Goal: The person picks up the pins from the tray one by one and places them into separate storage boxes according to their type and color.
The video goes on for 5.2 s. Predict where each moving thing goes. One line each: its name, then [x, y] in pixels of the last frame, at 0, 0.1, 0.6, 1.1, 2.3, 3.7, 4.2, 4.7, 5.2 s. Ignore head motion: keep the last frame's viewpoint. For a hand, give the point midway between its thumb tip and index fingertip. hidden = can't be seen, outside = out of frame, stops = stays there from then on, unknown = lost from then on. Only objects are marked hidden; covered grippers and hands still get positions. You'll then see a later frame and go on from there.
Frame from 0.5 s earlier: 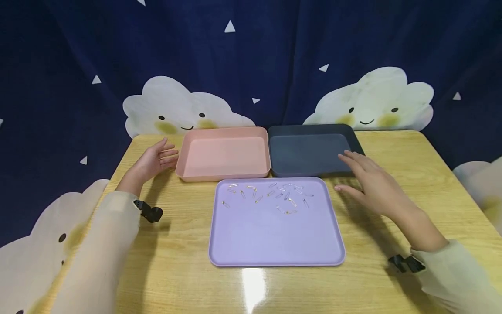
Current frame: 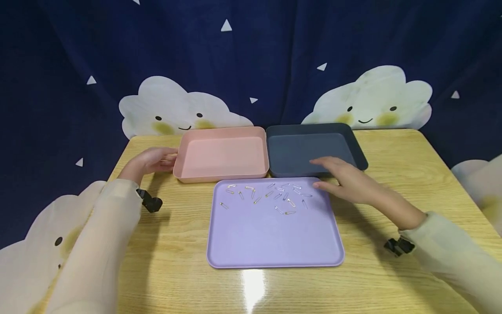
small metal safety pin: [278, 209] [278, 209] [278, 209] [278, 209] [278, 209] hidden [275, 207] [275, 203] [272, 194]
right hand: [314, 174] [312, 176] [308, 189] [297, 198] [290, 215] [281, 209] [279, 207] [278, 204] [274, 195]

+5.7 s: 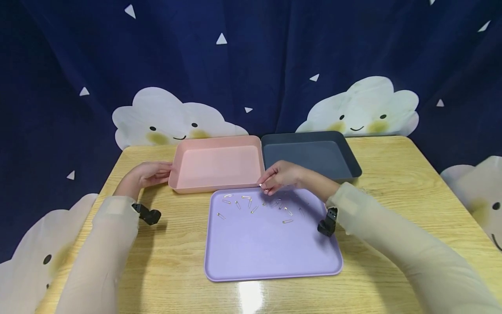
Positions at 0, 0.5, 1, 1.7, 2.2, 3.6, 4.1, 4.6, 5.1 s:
small metal safety pin: [261, 186] [249, 170] [238, 155] [225, 151] hidden [230, 155] stops
right hand: [263, 187] [253, 171] [240, 156] [227, 152] [232, 146] [274, 202] [274, 206] stops

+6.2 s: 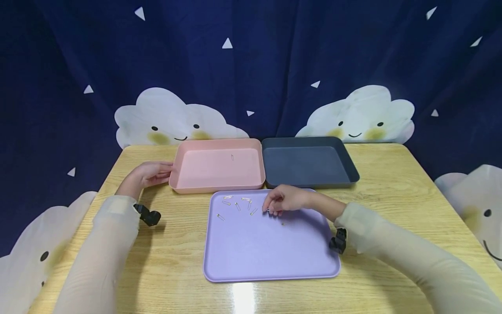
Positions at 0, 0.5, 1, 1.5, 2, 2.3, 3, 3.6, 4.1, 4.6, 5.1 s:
small metal safety pin: [266, 213] [267, 213] [263, 202] [263, 193] [255, 178] [249, 166] [236, 158] [226, 156] stops
right hand: [270, 210] [266, 209] [263, 199] [262, 189] [254, 174] [248, 164] [237, 156] [229, 153] [245, 157] [271, 180] [279, 200]

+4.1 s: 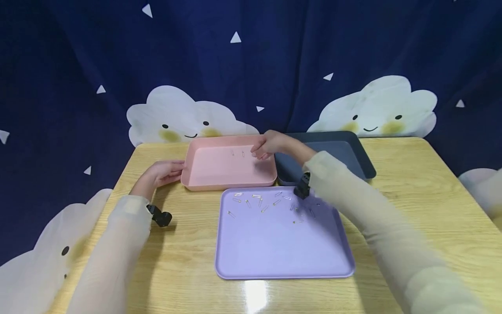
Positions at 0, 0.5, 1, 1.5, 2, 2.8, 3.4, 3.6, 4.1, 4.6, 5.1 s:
small metal safety pin: hidden hidden hidden hidden hidden hidden [280, 213] [278, 215] [268, 210] [259, 195] [254, 177]
right hand: [255, 155] [281, 177] [289, 198] [289, 203] [288, 207] [288, 208] [285, 214] [283, 215] [271, 209] [261, 194] [255, 176]

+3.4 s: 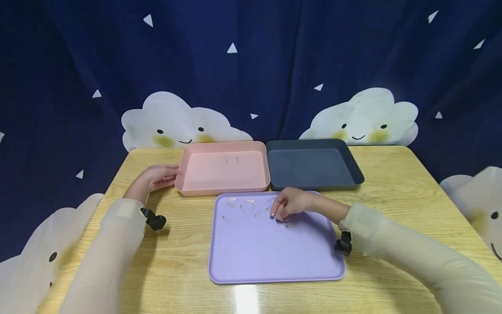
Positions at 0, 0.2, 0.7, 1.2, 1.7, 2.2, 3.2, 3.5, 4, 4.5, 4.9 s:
small metal safety pin: [274, 216] [272, 218] [262, 213] [253, 199] [248, 181] [241, 161] [237, 156] [237, 157] [231, 160] [230, 166] [230, 166]
right hand: [279, 218] [276, 219] [264, 212] [255, 198] [249, 180] [243, 163] [238, 153] [237, 154] [233, 157] [240, 165] [260, 189]

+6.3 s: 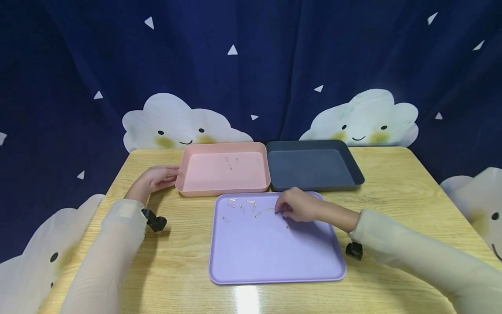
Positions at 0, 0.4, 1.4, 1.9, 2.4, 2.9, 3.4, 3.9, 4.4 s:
small metal safety pin: hidden hidden [273, 224] [262, 216] [257, 196] [251, 173] [246, 161] stops
right hand: [283, 214] [281, 217] [277, 223] [263, 215] [254, 193] [250, 171] [245, 159] [246, 154] [251, 159]

